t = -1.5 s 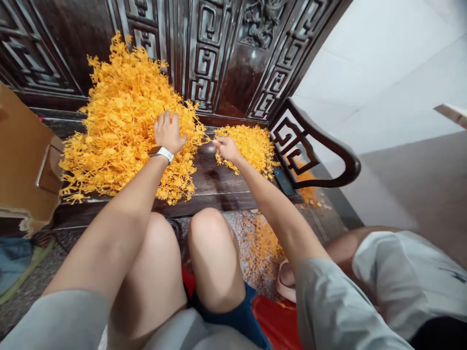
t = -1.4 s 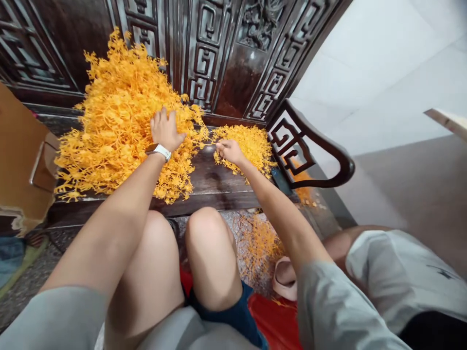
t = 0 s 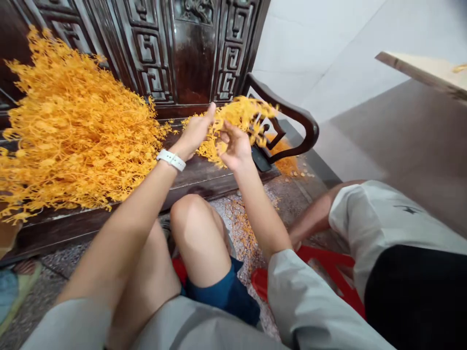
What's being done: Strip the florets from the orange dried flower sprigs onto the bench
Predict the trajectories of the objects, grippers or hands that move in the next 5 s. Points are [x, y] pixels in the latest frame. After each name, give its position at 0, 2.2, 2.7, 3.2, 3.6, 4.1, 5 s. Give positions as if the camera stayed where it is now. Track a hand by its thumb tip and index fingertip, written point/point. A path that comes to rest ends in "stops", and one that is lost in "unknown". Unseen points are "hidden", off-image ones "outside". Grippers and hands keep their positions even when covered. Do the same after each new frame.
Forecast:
orange flower sprig: [242, 115] [224, 144] [212, 132] [214, 132] [212, 134] [208, 135] [186, 127]
left hand: [199, 98]/[209, 116] [222, 147]/[224, 145] [206, 145]/[203, 142] [205, 134]/[201, 131] [200, 135]/[201, 131] [202, 138]/[197, 135] [179, 124]/[183, 124]
right hand: [225, 120]/[223, 129] [236, 125]/[237, 131] [213, 118]/[214, 121] [235, 114]/[228, 122] [236, 110]/[223, 123] [226, 127]/[229, 126] [196, 116]/[205, 129]

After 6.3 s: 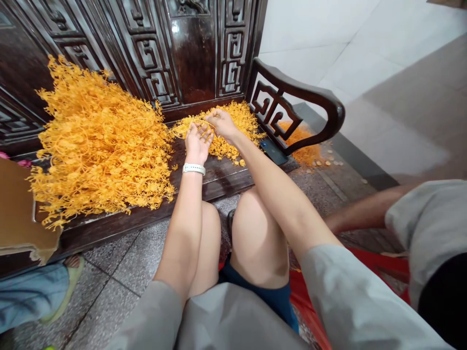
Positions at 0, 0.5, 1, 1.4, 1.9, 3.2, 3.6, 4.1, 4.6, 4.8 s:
orange flower sprig: [200, 126] [198, 127] [200, 127] [198, 128] [201, 125] [219, 114] [210, 118] [202, 118] [189, 115] [194, 115]
left hand: [193, 120]/[198, 124] [200, 112]/[206, 124] [203, 117]/[204, 126] [202, 117]/[198, 124] [202, 120]/[202, 125] [234, 117]/[234, 136] [220, 131]/[221, 142] [207, 118]/[209, 126] [200, 124]/[193, 116] [199, 124]/[192, 116]
right hand: [205, 115]/[210, 117] [201, 112]/[206, 119] [197, 111]/[206, 124] [198, 103]/[207, 121] [194, 103]/[208, 118] [238, 116]/[238, 119] [212, 112]/[218, 125] [213, 120]/[211, 103] [202, 116]/[206, 122] [200, 125]/[205, 125]

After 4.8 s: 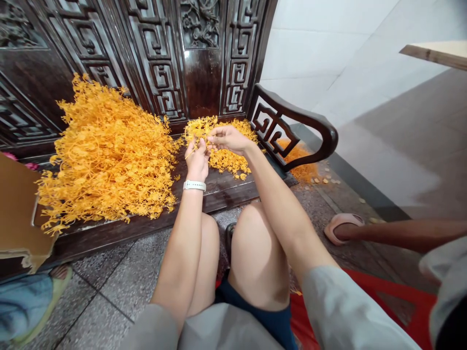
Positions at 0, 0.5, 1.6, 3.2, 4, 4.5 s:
orange flower sprig: [200, 131] [199, 138] [210, 123] [197, 117] [206, 115] hidden
left hand: [204, 139]/[197, 131] [209, 136]/[200, 139] [213, 124]/[207, 121] [201, 107]/[203, 107] [215, 116]/[211, 113] unknown
right hand: [205, 141]/[209, 140] [208, 152]/[211, 154] [226, 124]/[228, 131] [238, 136]/[239, 131] [240, 140]/[243, 140] [239, 141]/[243, 140]

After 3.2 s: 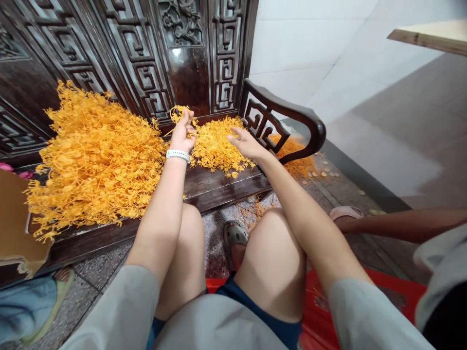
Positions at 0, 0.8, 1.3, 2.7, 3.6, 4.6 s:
orange flower sprig: [182, 117] [191, 114] hidden [201, 119] [217, 130] [213, 135]
left hand: [185, 107]/[187, 107] [200, 115]/[197, 111] unknown
right hand: [225, 134]/[226, 128] [229, 137]/[231, 137] [227, 138]/[230, 138] [226, 129]/[231, 134] unknown

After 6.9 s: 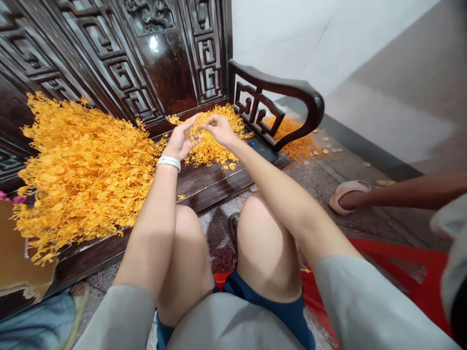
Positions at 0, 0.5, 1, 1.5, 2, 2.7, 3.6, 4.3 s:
orange flower sprig: [187, 124] [191, 126] [210, 109] [199, 108] [208, 97] [219, 109] [185, 119] [173, 114]
left hand: [196, 118]/[200, 115] [196, 122]/[190, 125] [195, 111]/[193, 119] [193, 120]/[194, 121] [183, 107]/[191, 117] [224, 122]/[221, 131] [171, 103]/[185, 104] [167, 98]/[193, 109]
right hand: [200, 123]/[206, 125] [218, 107]/[224, 112] [209, 106]/[219, 110] [193, 112]/[202, 110] [193, 94]/[205, 101] [212, 94]/[215, 95] [193, 139]/[201, 129] [209, 133]/[209, 131]

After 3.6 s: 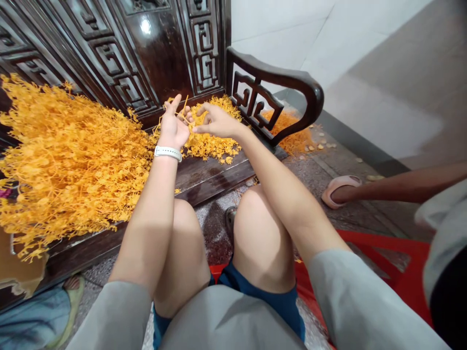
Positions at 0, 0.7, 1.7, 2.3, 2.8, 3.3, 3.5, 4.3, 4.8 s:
orange flower sprig: [180, 110] [167, 104] [180, 110] [181, 109] [185, 108] [190, 109] [187, 112] [205, 104] [213, 102]
left hand: [165, 92]/[180, 94] [160, 86]/[188, 100] [209, 110]/[203, 120] [209, 117]/[205, 124] [215, 114]/[209, 125] [213, 104]/[209, 113] [210, 98]/[207, 113] [213, 115]/[206, 114] [215, 113]/[205, 117]
right hand: [188, 132]/[197, 121] [206, 126]/[205, 123] [204, 109]/[210, 112] [219, 82]/[213, 104] [221, 78]/[218, 104] [213, 77]/[218, 104] [203, 83]/[214, 107] [201, 83]/[214, 109] [210, 81]/[224, 106]

